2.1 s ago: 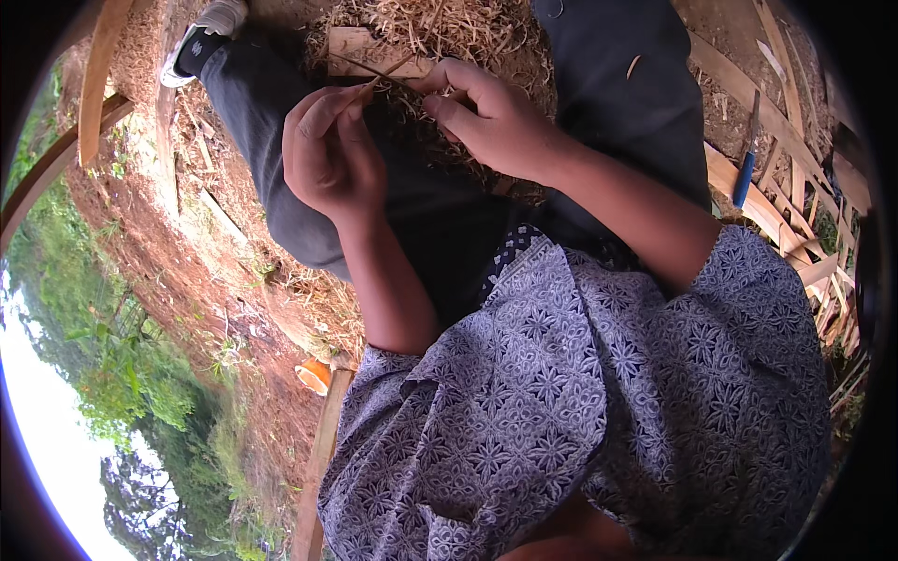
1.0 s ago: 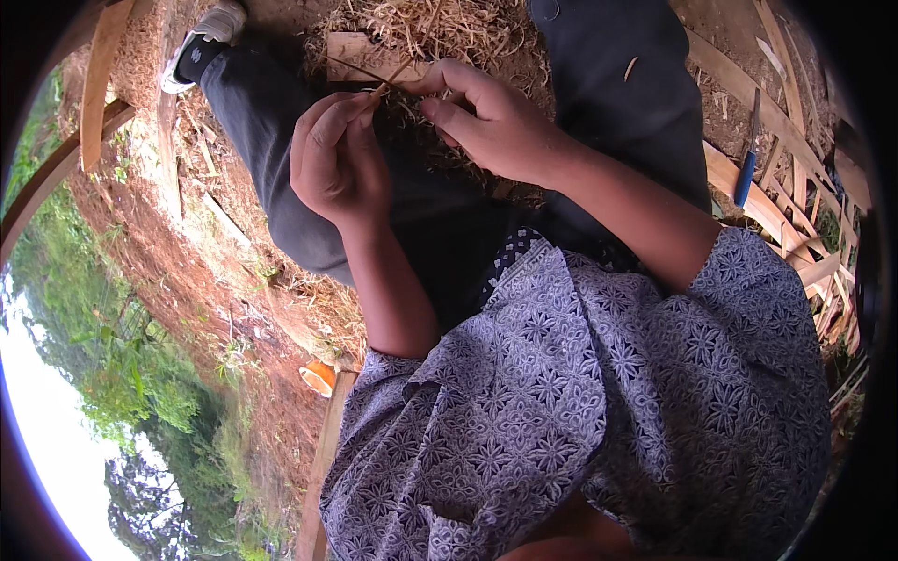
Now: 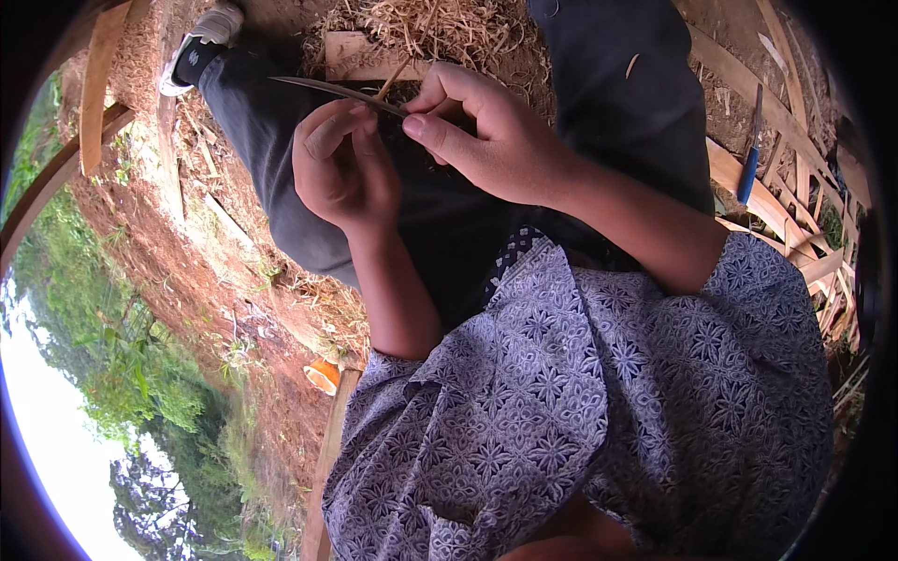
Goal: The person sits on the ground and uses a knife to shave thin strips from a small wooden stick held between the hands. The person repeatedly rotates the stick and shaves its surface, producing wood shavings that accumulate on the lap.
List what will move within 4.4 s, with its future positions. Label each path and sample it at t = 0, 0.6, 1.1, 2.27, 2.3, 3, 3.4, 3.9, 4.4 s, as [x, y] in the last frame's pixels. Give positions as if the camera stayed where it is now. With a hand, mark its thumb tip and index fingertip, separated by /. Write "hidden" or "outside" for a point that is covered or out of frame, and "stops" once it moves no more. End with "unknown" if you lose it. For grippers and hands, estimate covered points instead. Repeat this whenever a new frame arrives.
curved knife with wooden handle: [390, 109] [403, 91] [402, 90] [402, 92] [407, 87] [399, 96] [426, 84] [385, 101] [386, 101]
small thin wooden stick: [384, 90] [391, 93] [385, 89] [385, 92] [385, 89] [382, 90] [380, 90] [354, 86] [354, 92]
left hand: [365, 114]/[360, 111] [371, 112]/[365, 108] [367, 109]/[359, 106] [360, 112]/[356, 106] [359, 112]/[356, 105] [356, 109]/[353, 105] [355, 110]/[348, 103] [315, 110]/[308, 98] [319, 106]/[316, 96]
right hand: [409, 128]/[419, 125] [418, 104]/[426, 103] [416, 109]/[424, 99] [415, 110]/[424, 103] [418, 105]/[428, 99] [418, 113]/[431, 106] [431, 98]/[446, 94] [406, 119]/[394, 101] [406, 117]/[399, 105]

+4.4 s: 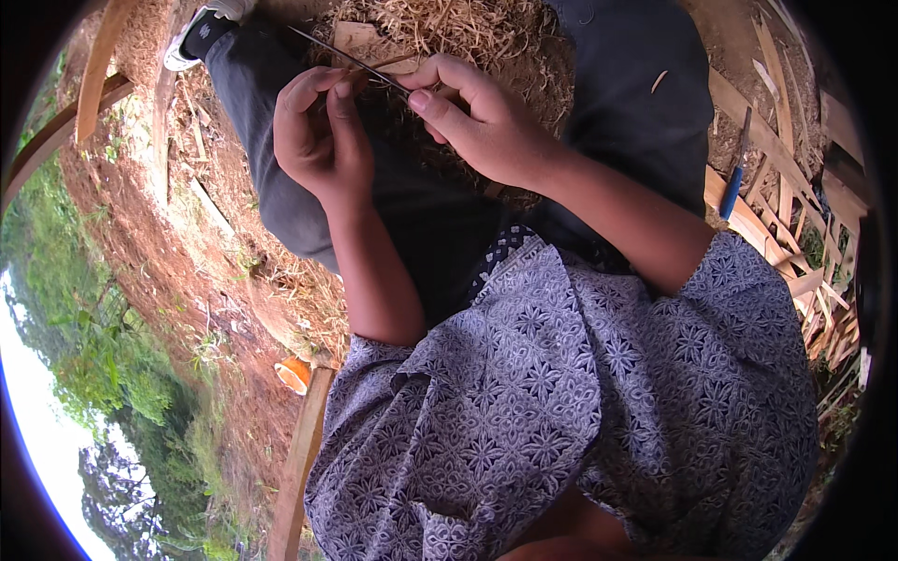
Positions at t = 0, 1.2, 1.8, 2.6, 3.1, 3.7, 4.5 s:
curved knife with wooden handle: [396, 86] [410, 75] [401, 88] [422, 59] [424, 40] [438, 28] [434, 30]
left hand: [332, 82]/[330, 72] [349, 82]/[348, 73] [345, 84]/[344, 74] [340, 80]/[333, 69] [357, 79]/[352, 71] [346, 77]/[335, 67] [346, 71]/[352, 59]
right hand: [413, 103]/[407, 92] [421, 93]/[414, 83] [419, 107]/[413, 90] [423, 79]/[430, 72] [407, 66]/[410, 61] [417, 62]/[423, 55] [409, 58]/[408, 50]

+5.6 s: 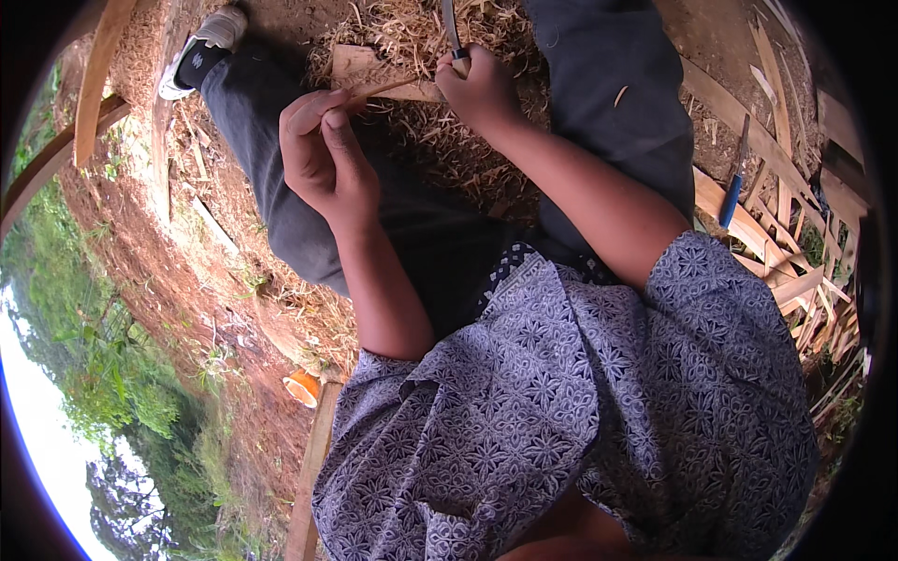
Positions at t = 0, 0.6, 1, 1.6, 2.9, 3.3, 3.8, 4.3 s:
curved knife with wooden handle: [456, 45] [399, 107] [404, 108] [412, 106] [412, 104] [414, 100] [422, 110] [394, 117]
small thin wooden stick: [379, 90] [369, 93] [376, 94] [376, 97] [381, 97] [378, 93] [368, 128] [377, 149]
left hand: [332, 108]/[336, 93] [324, 110]/[334, 93] [335, 110]/[344, 95] [338, 110]/[346, 97] [346, 106]/[356, 94] [345, 107]/[352, 95] [343, 147]/[344, 136] [360, 181]/[356, 181]
right hand: [437, 70]/[445, 64] [423, 129]/[408, 107] [420, 124]/[412, 113] [420, 120]/[420, 111] [427, 113]/[425, 103] [427, 114]/[427, 105] [433, 119]/[427, 109] [408, 122]/[410, 112]

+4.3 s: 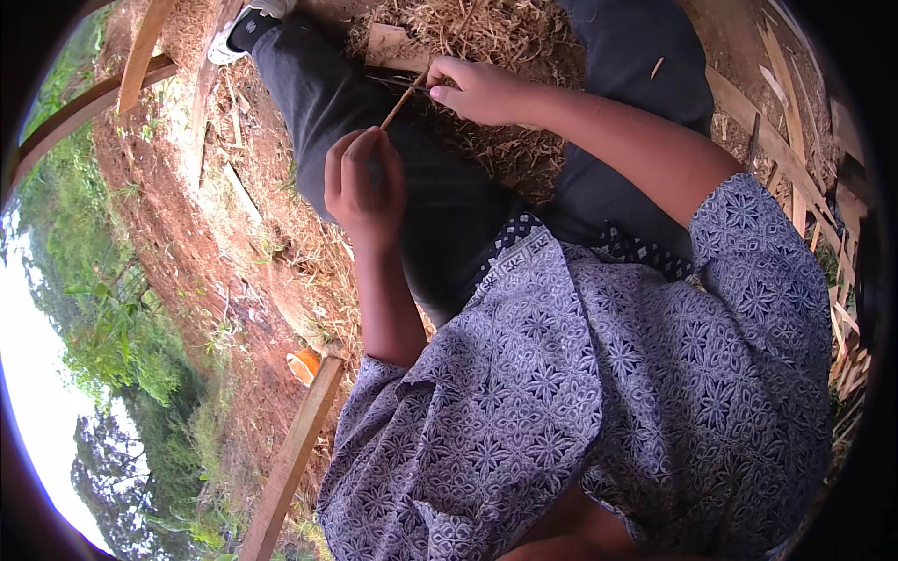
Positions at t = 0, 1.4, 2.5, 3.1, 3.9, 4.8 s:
small thin wooden stick: [398, 107] [418, 97] stops
left hand: [380, 135]/[376, 130] [414, 124]/[411, 121] [417, 123]/[417, 120] [420, 121]/[419, 118] [414, 119]/[414, 115] [413, 116]/[405, 115]
right hand: [432, 94]/[435, 88] [422, 107]/[436, 100] [428, 103]/[446, 98] [436, 90]/[455, 88] stops

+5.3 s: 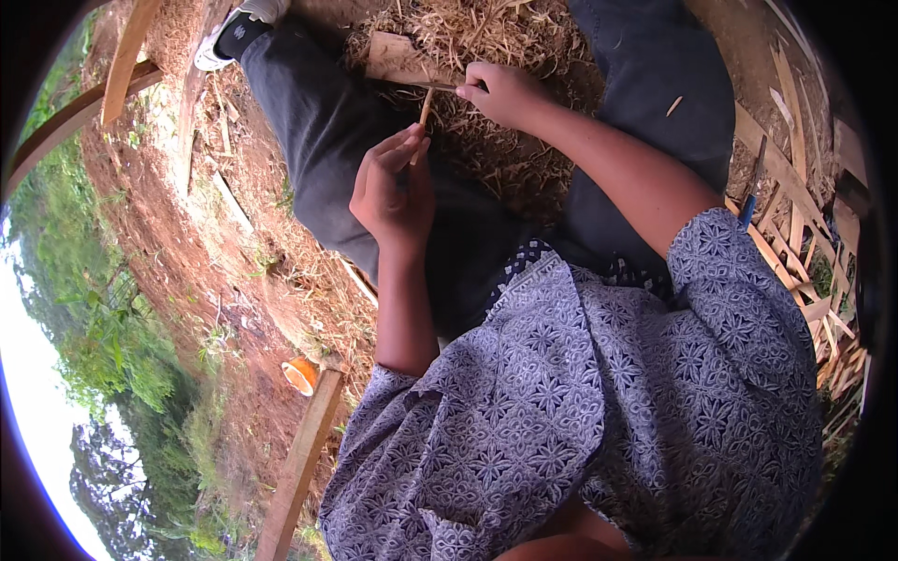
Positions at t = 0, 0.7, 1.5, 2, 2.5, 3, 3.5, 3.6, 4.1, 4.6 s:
curved knife with wooden handle: [449, 87] [441, 93] [435, 95] [442, 90] [450, 87] [459, 87] [452, 87] [460, 84] [490, 80] [480, 73]
small thin wooden stick: [424, 115] [418, 117] [421, 120] [427, 120] [430, 118] [433, 114] [425, 113] [426, 111] [430, 88] [423, 100]
left hand: [420, 138]/[414, 142] [414, 138]/[405, 142] [422, 138]/[414, 144] [427, 138]/[419, 143] [430, 141]/[425, 144] [432, 136]/[430, 139] [423, 135]/[417, 137] [423, 131]/[416, 135] [407, 127]/[394, 129] [412, 123]/[402, 131]
right hand: [451, 95]/[467, 95] [451, 98]/[464, 96] [451, 95]/[465, 94] [451, 93]/[467, 96] [454, 96]/[467, 94] [460, 87]/[474, 86] [465, 87]/[469, 87] [471, 82]/[472, 80] [489, 61]/[491, 65] [490, 75]/[484, 67]

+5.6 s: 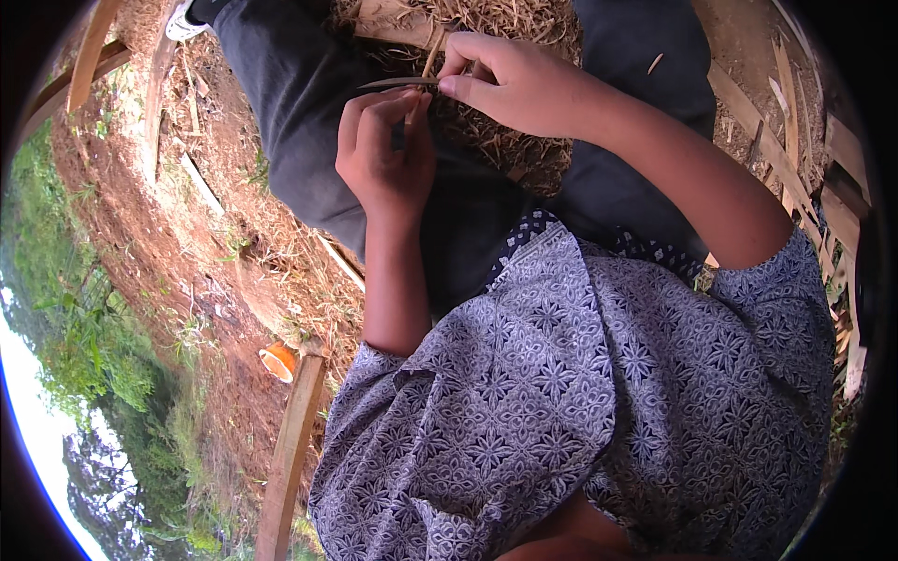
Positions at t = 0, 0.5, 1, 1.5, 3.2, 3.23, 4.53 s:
curved knife with wooden handle: [425, 81] [436, 71] [437, 80] [444, 61] [483, 22] [481, 20] [488, 70]
small thin wooden stick: [428, 69] [432, 77] [435, 77] [439, 75] [443, 80] [442, 79] [429, 74]
left hand: [420, 98]/[412, 100] [433, 101]/[428, 101] [435, 100]/[427, 104] [438, 97]/[429, 99] [444, 99]/[435, 101] [443, 99]/[435, 101] [420, 92]/[415, 92]
right hand: [446, 81]/[455, 75] [456, 76]/[467, 71] [456, 78]/[469, 74] [459, 65]/[472, 61] [446, 44]/[464, 48] [444, 43]/[461, 47] [486, 80]/[478, 60]

